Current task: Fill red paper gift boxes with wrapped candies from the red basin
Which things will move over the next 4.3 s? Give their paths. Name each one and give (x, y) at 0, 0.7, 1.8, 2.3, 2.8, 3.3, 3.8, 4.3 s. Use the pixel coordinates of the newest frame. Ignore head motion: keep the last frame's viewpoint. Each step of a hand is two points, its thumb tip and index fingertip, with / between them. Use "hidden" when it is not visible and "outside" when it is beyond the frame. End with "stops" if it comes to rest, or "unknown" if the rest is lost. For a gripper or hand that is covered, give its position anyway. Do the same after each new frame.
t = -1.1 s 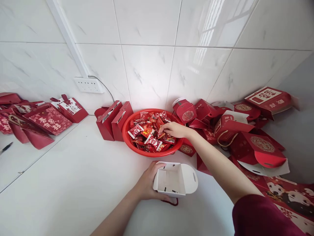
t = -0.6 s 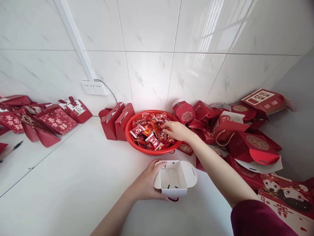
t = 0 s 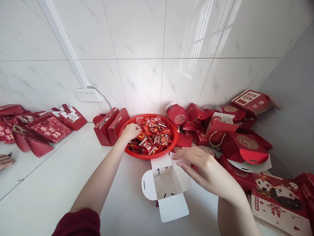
red candy with white emblem: hidden hidden hidden hidden (169, 143) (167, 183) (164, 189) (164, 189)
left hand: (141, 130)/(141, 133) (138, 122)/(137, 124) (145, 129)/(142, 133) (161, 142)/(154, 143) (166, 149)/(159, 157) (159, 165)/(160, 171) (156, 168)/(158, 168) (155, 170)/(158, 169)
right hand: (181, 163)/(173, 161) (191, 160)/(184, 159) (194, 158)/(189, 158) (191, 156)/(186, 158) (173, 150)/(169, 145) (172, 178)/(166, 181) (166, 164)/(161, 166) unknown

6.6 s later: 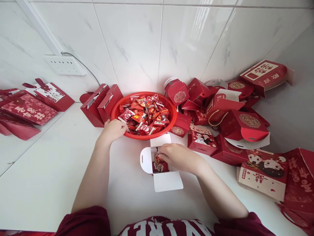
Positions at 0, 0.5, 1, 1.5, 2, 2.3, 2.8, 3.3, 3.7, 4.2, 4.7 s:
red gift box with cord handles: (162, 162) (162, 162) (162, 162) (162, 162) (162, 162) (162, 162) (162, 162) (165, 164) (159, 174) (163, 170) (161, 165)
red candy with white emblem: (159, 167) (159, 167) (159, 167) (159, 167) (159, 167) (159, 167) (159, 167) (161, 170) (155, 176) hidden hidden
red and gold wrapped candy: (158, 158) (163, 158) (163, 158) (163, 158) (163, 158) (163, 158) (163, 158) (162, 160) (156, 165) hidden hidden
small red candy with gold emblem: hidden hidden hidden hidden hidden (182, 166) (182, 166) (176, 159) (168, 164) hidden hidden
left hand: (123, 128)/(128, 132) (123, 124)/(132, 121) (134, 128)/(133, 125) (135, 127)/(133, 124) (139, 124)/(141, 123) (159, 149)/(164, 145) (131, 156)/(139, 150) (144, 181)/(149, 149) (144, 165)/(151, 153) (156, 174)/(157, 171) (154, 163)/(158, 154)
right hand: (162, 154)/(163, 159) (176, 143)/(172, 147) (180, 143)/(176, 145) (182, 144)/(178, 144) (184, 142)/(180, 142) (184, 144)/(180, 144) (191, 149)/(188, 136) (183, 202)/(182, 151) (180, 199)/(176, 153) (176, 168)/(173, 152) (171, 173)/(165, 161)

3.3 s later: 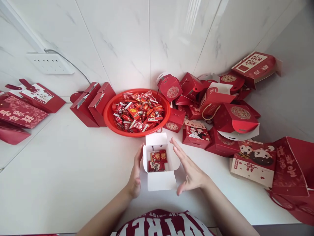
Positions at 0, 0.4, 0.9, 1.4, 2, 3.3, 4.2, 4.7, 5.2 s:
red gift box with cord handles: (159, 161) (154, 171) (158, 166) (156, 162) (130, 171) (67, 160) (64, 119) (68, 113) (63, 109)
red candy with white emblem: (156, 167) (150, 173) hidden hidden hidden hidden hidden hidden hidden
red and gold wrapped candy: (156, 157) (150, 162) hidden hidden hidden hidden hidden hidden hidden
small red candy with gold emblem: (163, 155) (158, 161) hidden hidden hidden hidden hidden hidden hidden
left hand: (136, 178)/(142, 147) (137, 163)/(145, 151) (150, 171)/(151, 168) (148, 160)/(152, 151) (135, 174)/(138, 155) (53, 162)/(53, 149) (75, 116)/(74, 109) (76, 111)/(75, 105) (82, 107)/(74, 100)
right hand: (176, 196)/(174, 147) (174, 193)/(168, 149) (169, 164)/(166, 148) (164, 169)/(158, 157) (146, 215)/(134, 191) (155, 182)/(147, 176) (155, 177)/(147, 173) (153, 175)/(147, 172) (153, 174)/(145, 170)

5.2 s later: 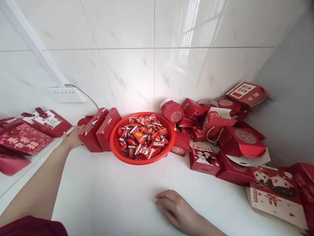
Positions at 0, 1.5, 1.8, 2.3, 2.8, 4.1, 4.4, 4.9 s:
red gift box with round gold emblem: (242, 144) (220, 143) (190, 214) (180, 222) (162, 186) (165, 180) (168, 183) (169, 187)
left hand: (92, 132)/(86, 125) (158, 198)/(162, 182) (144, 189)/(150, 185) (161, 199)/(153, 210) (152, 191)/(149, 190) (175, 199)/(168, 201) (176, 205)/(168, 206) (177, 214)/(163, 172)
right hand: (166, 212)/(156, 207) (270, 187)/(262, 178) (198, 201)/(189, 202) (191, 210)/(185, 217) (178, 225)/(175, 216) (179, 180)/(182, 187) (177, 178)/(172, 176) (166, 173)/(163, 174)

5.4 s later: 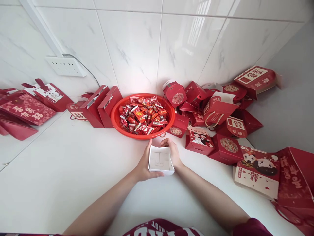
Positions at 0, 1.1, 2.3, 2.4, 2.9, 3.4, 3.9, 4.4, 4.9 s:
red gift box with round gold emblem: (161, 161) (158, 156) (158, 156) (159, 156) (163, 159) (160, 157) stops
dark red candy with gold lettering: hidden hidden (146, 127) (150, 131) (160, 164) (159, 162) stops
red candy with white label: hidden hidden hidden hidden (158, 120) (158, 120) (154, 114) (161, 113) (157, 113)
left hand: (162, 175)/(150, 140) (158, 172)/(150, 140) (159, 171)/(151, 139) (159, 171)/(152, 140) (163, 174)/(155, 142) (161, 171)/(153, 141) stops
right hand: (170, 138)/(162, 145) (149, 132)/(141, 130) (145, 125)/(145, 123) (149, 128)/(148, 126) (163, 159)/(162, 162) (161, 126)/(159, 129) (152, 120)/(153, 112) (161, 108)/(160, 115) (160, 112)/(162, 111)

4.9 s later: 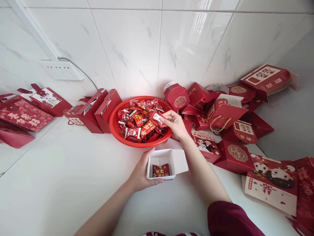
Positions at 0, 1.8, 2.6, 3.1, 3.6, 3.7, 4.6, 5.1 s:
red candy with white label: (158, 119) (154, 168) stops
small red and white wrapped candy: hidden hidden hidden hidden hidden hidden (157, 112) (165, 157)
right hand: (161, 119)/(163, 117) (157, 104)/(157, 114) (152, 124)/(153, 121) (149, 130)/(155, 128) (153, 130)/(152, 128) (152, 127)/(149, 125) (152, 116)/(151, 108) (166, 152)/(162, 150)

